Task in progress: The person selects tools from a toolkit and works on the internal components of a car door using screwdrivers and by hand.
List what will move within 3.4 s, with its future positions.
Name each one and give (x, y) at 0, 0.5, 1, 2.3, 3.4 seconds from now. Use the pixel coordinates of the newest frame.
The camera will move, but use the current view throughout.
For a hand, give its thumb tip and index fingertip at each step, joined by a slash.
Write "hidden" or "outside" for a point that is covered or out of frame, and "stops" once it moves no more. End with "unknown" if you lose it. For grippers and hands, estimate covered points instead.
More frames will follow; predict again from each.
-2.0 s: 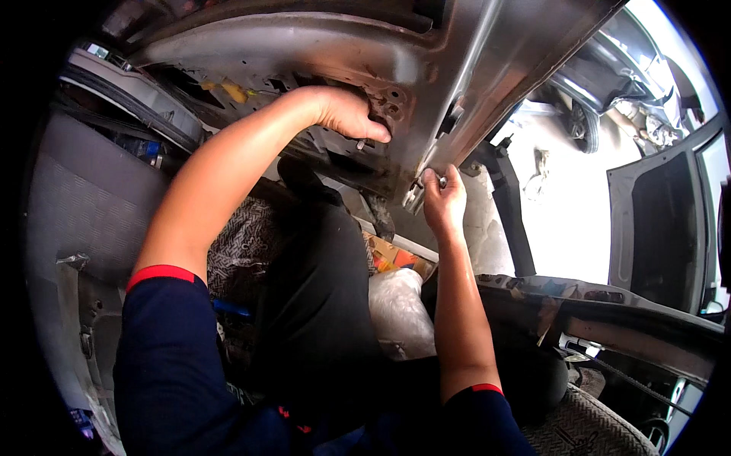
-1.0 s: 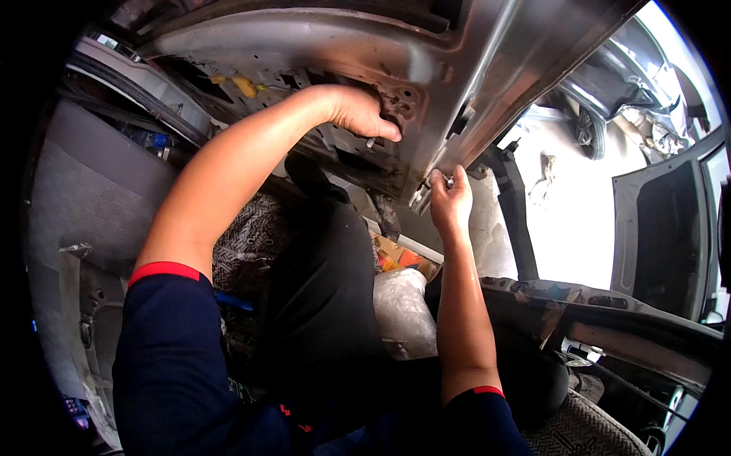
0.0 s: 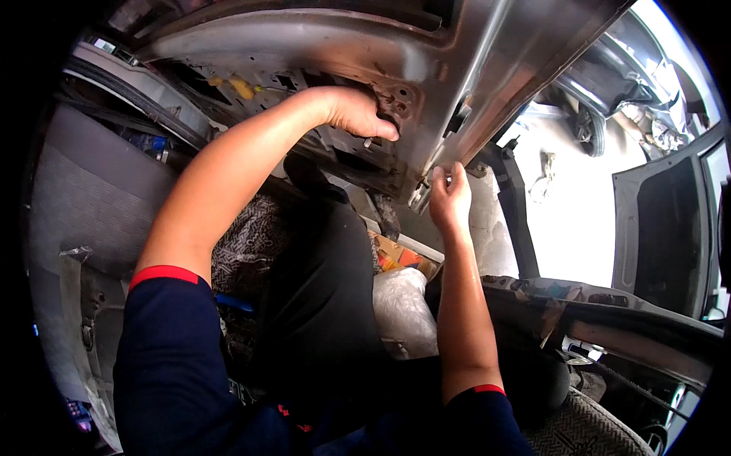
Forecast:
black-handled ratchet wrench: (432, 198) (432, 203) (427, 210) (413, 213) (419, 218)

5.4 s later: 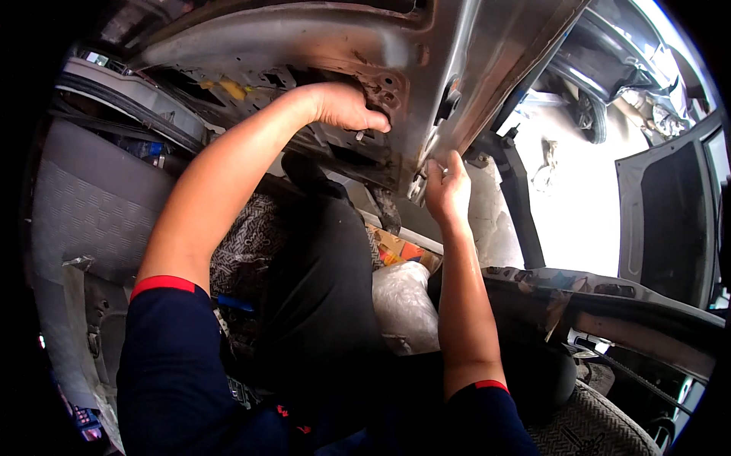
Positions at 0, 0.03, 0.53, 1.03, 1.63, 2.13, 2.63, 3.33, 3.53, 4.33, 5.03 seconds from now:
black-handled ratchet wrench: (428, 188) (429, 188) (414, 210) (429, 190) (431, 195) (425, 203) (429, 192) (429, 193) (429, 199) (422, 204) (434, 195)
left hand: (378, 129)/(374, 120) (378, 129)/(374, 120) (381, 129)/(375, 118) (383, 130)/(378, 119) (381, 129)/(375, 119) (383, 128)/(378, 118) (387, 129)/(379, 120) (379, 128)/(374, 119) (384, 129)/(380, 119) (379, 129)/(375, 120) (397, 132)/(372, 122)

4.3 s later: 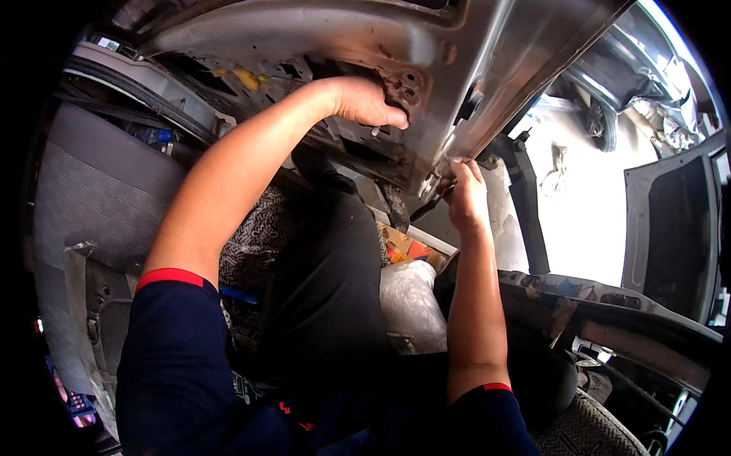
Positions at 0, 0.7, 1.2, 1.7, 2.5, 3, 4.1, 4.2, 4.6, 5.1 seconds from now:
black-handled ratchet wrench: (432, 203) (444, 194) (439, 196) (432, 198) (442, 186) (449, 220) (438, 223) (449, 224) (443, 231) (443, 230)
left hand: (392, 125)/(388, 115) (411, 129)/(386, 118) (412, 130)/(382, 119) (397, 127)/(388, 114) (365, 121)/(352, 99) (369, 118)/(357, 97) (372, 117)/(343, 100) (375, 119)/(343, 103) (372, 116)/(348, 96) (367, 115)/(346, 97)
right hand: (456, 162)/(452, 163) (451, 166)/(457, 165) (448, 162)/(456, 157) (446, 157)/(450, 158) (446, 161)/(453, 161) (450, 157)/(451, 168) (440, 165)/(443, 165) (442, 167)/(441, 169) (438, 175)/(436, 174) (440, 175)/(438, 174)

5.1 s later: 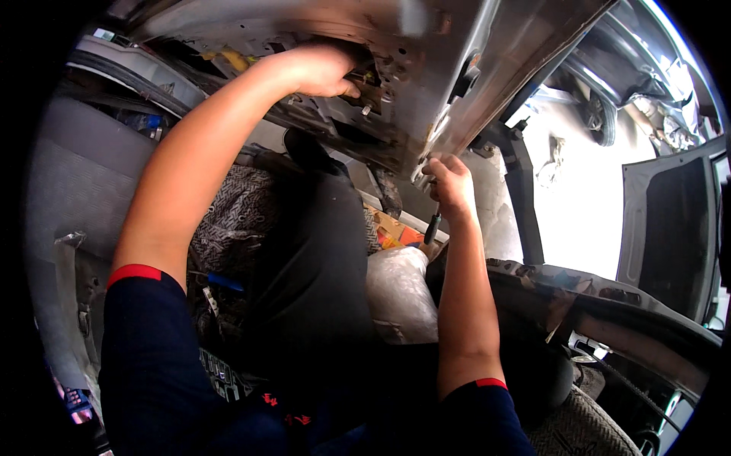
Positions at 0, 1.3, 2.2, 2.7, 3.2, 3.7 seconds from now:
black-handled ratchet wrench: (435, 217) (365, 191) (353, 187) (362, 189) (380, 194) (385, 187)
left hand: (358, 96)/(336, 78) (350, 94)/(356, 77) (326, 80)/(325, 81) (323, 79)/(331, 73) (312, 128)/(320, 111) (298, 104)/(302, 102)
right hand: (434, 160)/(431, 159) (368, 103)/(350, 118) (373, 101)/(354, 107) (369, 100)/(362, 109) (378, 101)/(363, 118) (382, 103)/(371, 121)

